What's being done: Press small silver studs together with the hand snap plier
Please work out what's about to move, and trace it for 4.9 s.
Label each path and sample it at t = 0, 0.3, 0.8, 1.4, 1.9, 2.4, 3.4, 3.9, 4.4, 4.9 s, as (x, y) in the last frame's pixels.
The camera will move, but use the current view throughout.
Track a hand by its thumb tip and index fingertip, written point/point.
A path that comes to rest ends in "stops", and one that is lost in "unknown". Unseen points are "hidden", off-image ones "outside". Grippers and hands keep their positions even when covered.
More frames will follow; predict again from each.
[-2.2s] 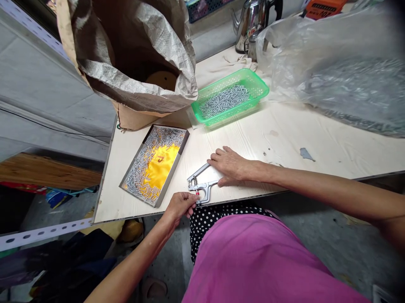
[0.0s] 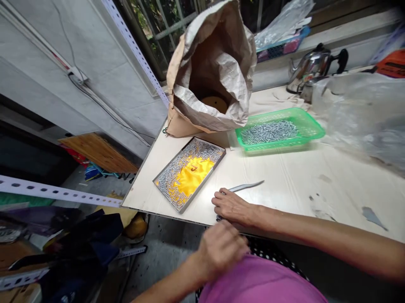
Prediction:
silver hand snap plier: (229, 202) (228, 208) (230, 208) (232, 206) (234, 208) (233, 208) (248, 208) (252, 199) stops
left hand: (246, 247)/(248, 242) (176, 180)/(178, 182) (178, 179)/(180, 183) (223, 208)/(221, 212) (225, 214)/(220, 219) (226, 217)/(220, 221) (251, 218)/(256, 195) (261, 204)/(253, 204) stops
right hand: (219, 214)/(222, 215) (219, 193)/(220, 196) (248, 146)/(248, 141) (252, 217)/(253, 220) (256, 216)/(253, 221) (249, 220)/(242, 184) (258, 223)/(253, 194) (256, 202)/(260, 205) (258, 206)/(259, 204) (255, 205)/(260, 203)

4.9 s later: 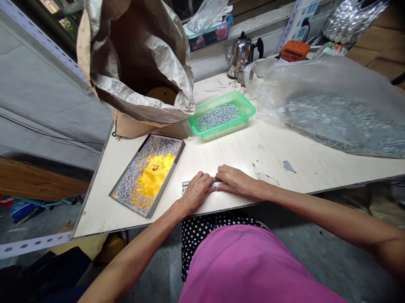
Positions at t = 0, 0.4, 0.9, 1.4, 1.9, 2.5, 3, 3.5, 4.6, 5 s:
silver hand snap plier: (213, 184) (196, 191) (196, 188) (190, 193) (190, 193) (198, 192) (199, 192) (199, 194) (213, 191) (211, 184)
left hand: (218, 187)/(214, 186) (227, 207)/(225, 189) (237, 231)/(235, 214) (140, 170)/(142, 173) (140, 171)/(145, 172) (193, 197)/(190, 201) (197, 200)/(188, 206) (199, 206)/(191, 211) (216, 199)/(214, 181) (215, 187)/(210, 185)
right hand: (214, 187)/(219, 183) (216, 167)/(217, 168) (190, 204)/(195, 202) (187, 142)/(183, 143) (201, 179)/(200, 181) (218, 195)/(215, 194) (223, 192)/(217, 195) (214, 200)/(203, 170) (222, 198)/(218, 184) (217, 180)/(218, 182)

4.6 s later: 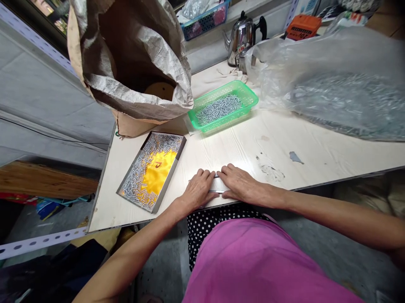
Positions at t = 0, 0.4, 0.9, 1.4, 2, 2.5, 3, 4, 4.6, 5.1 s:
silver hand snap plier: (214, 186) (212, 179) (199, 187) (196, 192) (190, 191) (190, 191) (198, 190) (201, 191) (201, 190) (203, 187)
left hand: (218, 194)/(216, 176) (217, 182)/(211, 180) (230, 200)/(224, 181) (243, 211)/(233, 190) (199, 188)/(203, 183) (162, 156)/(165, 160) (194, 194)/(193, 197) (197, 200)/(194, 207) (197, 200)/(194, 207) (205, 196)/(201, 186)
right hand: (224, 193)/(220, 179) (218, 175)/(220, 177) (218, 170)/(217, 166) (196, 189)/(197, 189) (189, 158)/(182, 158) (200, 145)/(196, 144) (218, 192)/(216, 192) (222, 191)/(222, 196) (217, 193)/(204, 168) (215, 190)/(202, 171)

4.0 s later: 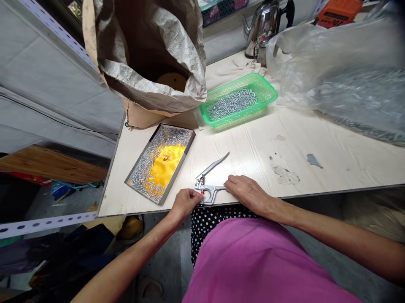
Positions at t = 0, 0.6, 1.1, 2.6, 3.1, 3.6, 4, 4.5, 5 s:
silver hand snap plier: (210, 187) (211, 186) (212, 183) (204, 189) (201, 184) (196, 190) (200, 188) (206, 187) (207, 188)
left hand: (205, 196)/(201, 202) (204, 195)/(201, 202) (213, 192)/(210, 182) (245, 211)/(239, 192) (181, 187)/(187, 183) (157, 154)/(159, 158) (166, 164)/(167, 165) (200, 192)/(198, 197) (202, 197)/(200, 200)
right hand: (231, 189)/(231, 194) (225, 190)/(213, 164) (224, 187)/(212, 167) (220, 163)/(222, 164) (193, 197)/(194, 199) (200, 102)/(200, 93) (216, 186)/(214, 183) (225, 194)/(224, 195) (231, 189)/(228, 195)

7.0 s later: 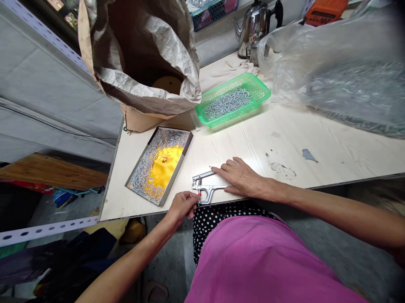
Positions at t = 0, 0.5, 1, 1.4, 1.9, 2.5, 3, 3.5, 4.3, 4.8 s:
silver hand snap plier: (207, 186) (218, 181) (219, 176) (205, 182) (205, 185) (205, 186) (205, 186) (207, 184) stops
left hand: (200, 196)/(197, 203) (221, 189)/(221, 169) (223, 179)/(218, 178) (233, 193)/(229, 175) (249, 205)/(238, 184) (174, 174)/(178, 170) (151, 160)/(155, 163) (195, 188)/(195, 191) (208, 191)/(198, 201) (208, 195)/(202, 200)
right hand: (226, 188)/(213, 170) (231, 190)/(222, 169) (227, 172)/(229, 175) (225, 168)/(224, 162) (206, 179)/(204, 178) (191, 135)/(190, 138) (208, 168)/(208, 170) (224, 185)/(223, 188) (228, 184)/(227, 188) (223, 169)/(220, 171)

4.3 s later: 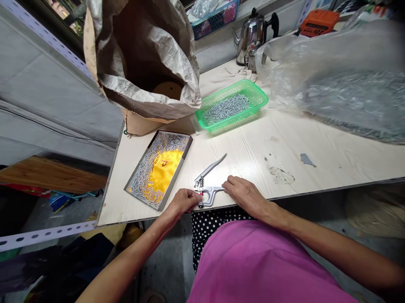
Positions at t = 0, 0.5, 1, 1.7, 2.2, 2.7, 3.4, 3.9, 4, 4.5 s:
left hand: (208, 195)/(198, 205) (208, 199)/(202, 204) (207, 199)/(201, 204) (204, 198)/(201, 204) (227, 203)/(231, 203) (215, 197)/(217, 198) (206, 197)/(202, 203) stops
right hand: (228, 188)/(227, 192) (223, 173)/(220, 175) (214, 160)/(214, 164) (220, 164)/(219, 167) (220, 164)/(220, 168) (219, 162)/(219, 167) (219, 162)/(218, 166) (219, 163)/(218, 167) (220, 163)/(220, 168) (222, 169)/(225, 173)

